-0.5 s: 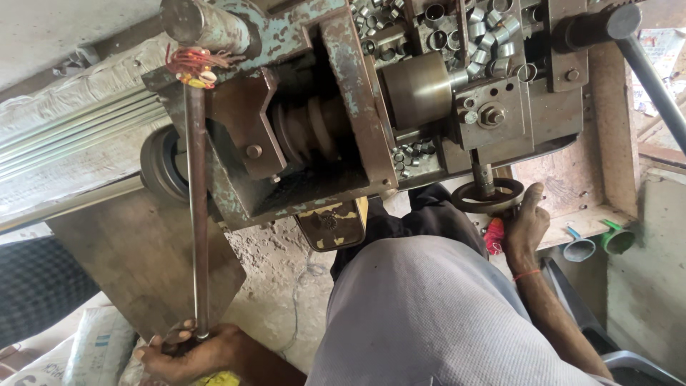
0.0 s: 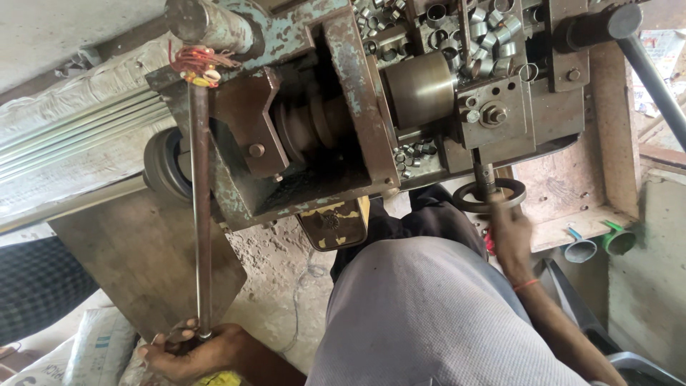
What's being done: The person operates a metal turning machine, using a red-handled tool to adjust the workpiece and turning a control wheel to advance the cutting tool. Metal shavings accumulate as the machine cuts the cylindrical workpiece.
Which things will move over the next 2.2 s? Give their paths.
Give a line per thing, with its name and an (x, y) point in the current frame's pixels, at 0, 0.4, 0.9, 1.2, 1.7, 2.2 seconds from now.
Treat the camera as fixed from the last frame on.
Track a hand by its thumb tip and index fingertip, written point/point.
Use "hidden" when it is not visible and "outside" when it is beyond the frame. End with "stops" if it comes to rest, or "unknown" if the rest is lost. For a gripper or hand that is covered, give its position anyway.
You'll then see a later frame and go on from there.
right hand: (494, 198)/(485, 218) (501, 211)/(498, 213) (466, 210)/(466, 209) (490, 202)/(489, 196) (536, 189)/(504, 195) (513, 194)/(491, 213)

